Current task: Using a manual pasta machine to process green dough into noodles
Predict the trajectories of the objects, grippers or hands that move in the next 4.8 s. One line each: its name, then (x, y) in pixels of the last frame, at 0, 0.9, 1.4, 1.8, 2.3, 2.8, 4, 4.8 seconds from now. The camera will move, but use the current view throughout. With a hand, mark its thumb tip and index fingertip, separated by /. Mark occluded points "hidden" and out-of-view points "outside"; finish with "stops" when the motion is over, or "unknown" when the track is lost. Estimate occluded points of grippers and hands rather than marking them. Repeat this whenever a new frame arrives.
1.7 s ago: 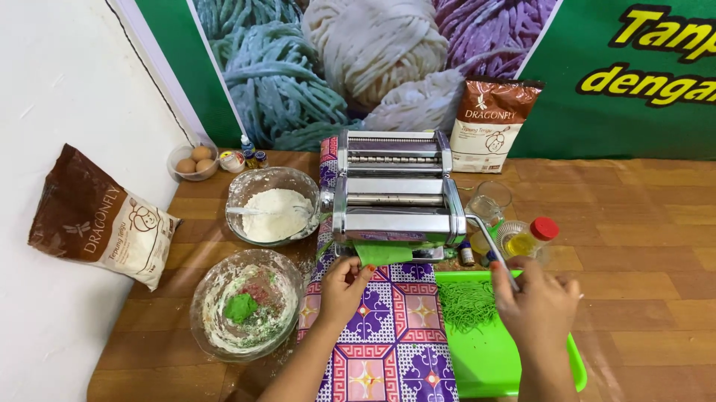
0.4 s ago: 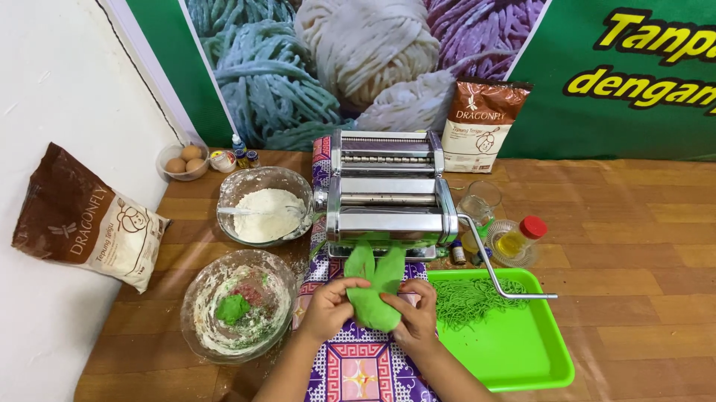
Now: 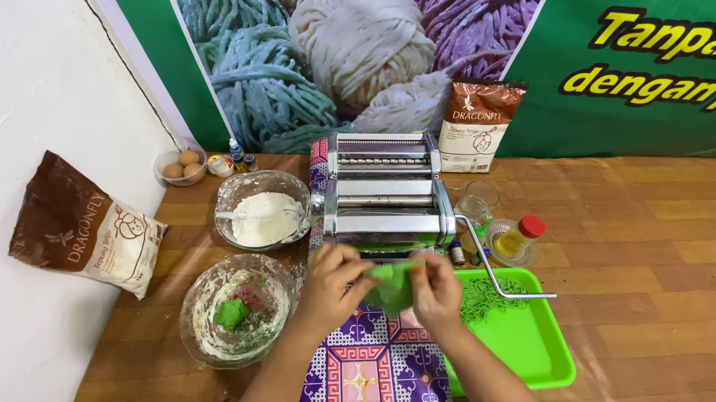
green dough sheet: (392, 286) (383, 228) (384, 229) (379, 235) (383, 235) (391, 230) (392, 229) (385, 227)
metal pasta machine crank handle: (498, 289) (498, 289) (498, 289) (498, 289) (498, 289) (498, 289) (466, 236) (498, 240)
left hand: (374, 279)/(374, 269) (376, 215)/(378, 204) (380, 223)/(372, 204) (375, 214)/(372, 207) (374, 211)/(371, 207) (374, 210)/(372, 205) (387, 207)/(367, 208) (385, 197)/(357, 166)
right hand: (414, 273)/(413, 263) (398, 210)/(394, 199) (398, 212)/(394, 193) (392, 212)/(390, 203) (392, 205)/(402, 204) (473, 287)/(497, 258) (457, 241)/(461, 255) (509, 224)/(525, 261)

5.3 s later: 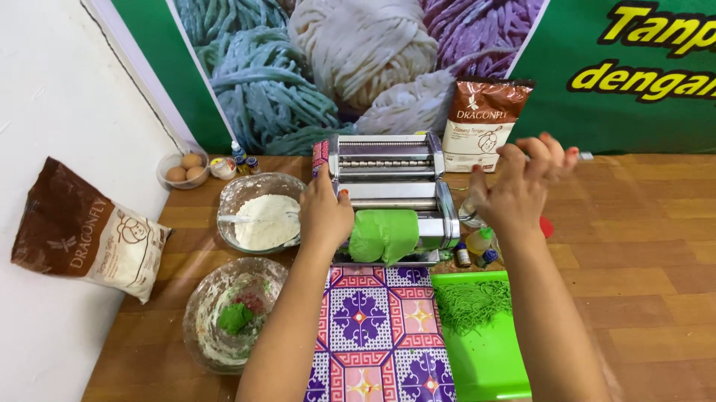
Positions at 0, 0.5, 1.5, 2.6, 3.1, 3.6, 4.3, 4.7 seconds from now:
metal pasta machine crank handle: (509, 173) (472, 176) (472, 183) (508, 241) (476, 188) (472, 187) (471, 182) (471, 212)
right hand: (481, 166)/(502, 154) (466, 164)/(461, 159) (449, 168)/(463, 174) (522, 220)/(547, 262) (469, 158)/(475, 143) (461, 177)/(460, 157) (462, 175)/(465, 160) (466, 215)/(466, 195)

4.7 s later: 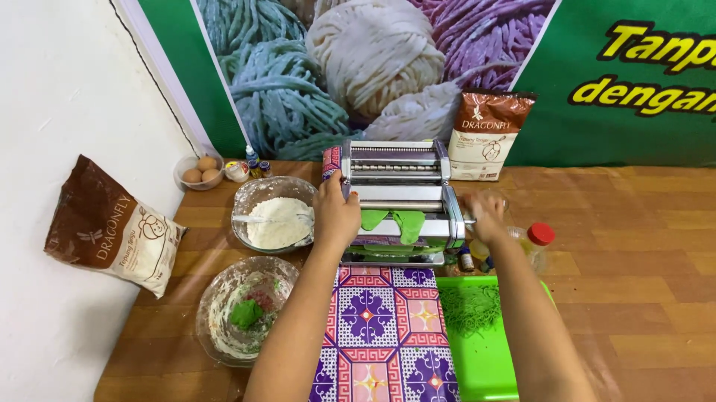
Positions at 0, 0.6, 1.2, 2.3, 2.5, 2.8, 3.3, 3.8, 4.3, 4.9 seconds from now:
metal pasta machine crank handle: (475, 220) (497, 278) (506, 202) (484, 263) (503, 265) (502, 264) (531, 295) stops
left hand: (354, 196)/(339, 172) (352, 191)/(338, 172) (353, 193)/(339, 171) (353, 193)/(340, 172) (352, 194)/(339, 172) (353, 192)/(339, 172) (293, 189)/(336, 182) (338, 187)/(335, 209) (320, 200)/(326, 201) (337, 187)/(338, 207)
right hand: (470, 223)/(470, 204) (485, 289)/(511, 309) (511, 160)/(521, 176) (479, 280)/(490, 280) (508, 272)/(524, 290) (490, 263)/(512, 263) (456, 214)/(455, 210) (447, 217)/(453, 216) (450, 218)/(454, 219) (449, 218)/(455, 223)

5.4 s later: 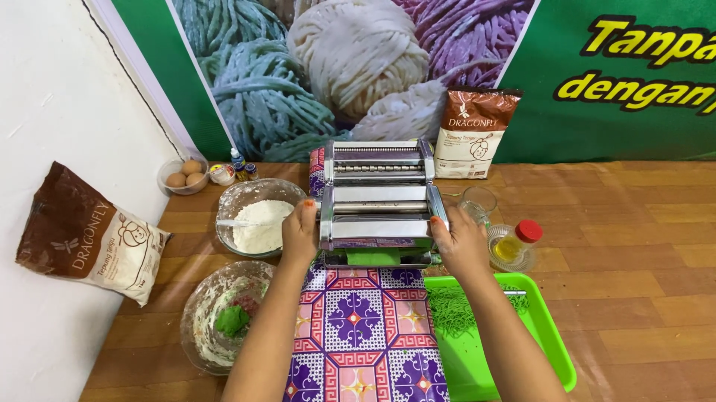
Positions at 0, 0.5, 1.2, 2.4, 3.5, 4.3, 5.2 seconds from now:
green dough sheet: (374, 258) (374, 258) (374, 258) (374, 258) (374, 258) (374, 258) (366, 271)
left hand: (312, 204)/(320, 206) (282, 201)/(311, 191) (289, 195)/(316, 194) (289, 193)/(320, 193) (299, 196)/(320, 195) (333, 257)/(341, 265) (363, 284)/(364, 283)
right hand: (434, 219)/(439, 219) (436, 218)/(442, 221) (437, 219)/(442, 223) (433, 221)/(444, 221) (434, 222)/(445, 213) (404, 284)/(425, 265) (402, 277)/(395, 283)

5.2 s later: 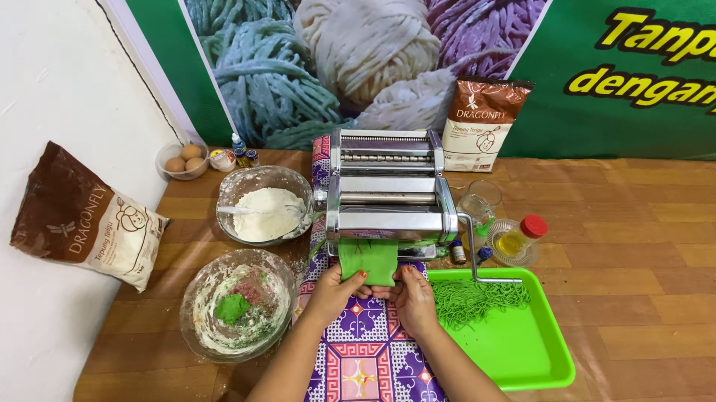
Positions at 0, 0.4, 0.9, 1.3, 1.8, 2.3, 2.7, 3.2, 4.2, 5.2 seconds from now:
green dough sheet: (368, 262) (374, 274) (383, 283) (370, 301) (369, 304) (370, 306) stops
left hand: (365, 276)/(366, 274) (366, 286)/(371, 283) (365, 292)/(372, 297) (359, 287)/(361, 271) (366, 279)/(369, 269) (367, 277)/(368, 277) (373, 283)/(372, 283) stops
right hand: (405, 270)/(397, 275) (403, 271)/(377, 284) (414, 280)/(396, 262) (388, 281)/(389, 271) (385, 281)/(381, 273) (385, 279)/(384, 274) (384, 279)/(383, 276) (378, 287)/(378, 282) stops

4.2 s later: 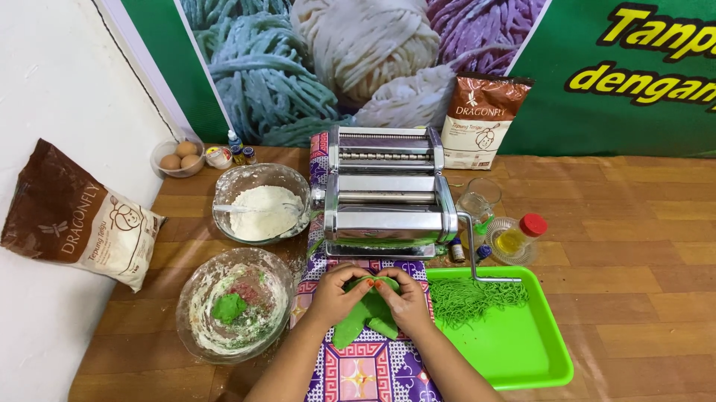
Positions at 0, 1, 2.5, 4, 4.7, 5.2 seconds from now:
green dough sheet: (368, 310) (367, 309) (389, 244) (393, 230) (385, 229) (385, 229)
metal pasta machine crank handle: (474, 275) (474, 275) (472, 268) (503, 246) (511, 215) (498, 172)
left hand: (371, 280)/(372, 279) (371, 281)/(372, 278) (382, 229)/(386, 227) (374, 207)/(375, 200) (340, 185)/(319, 167) (340, 190)/(326, 172)
right hand: (378, 283)/(378, 277) (379, 286)/(378, 277) (457, 281)/(474, 268) (493, 253)/(512, 251) (497, 200)/(536, 191) (485, 188)/(502, 144)

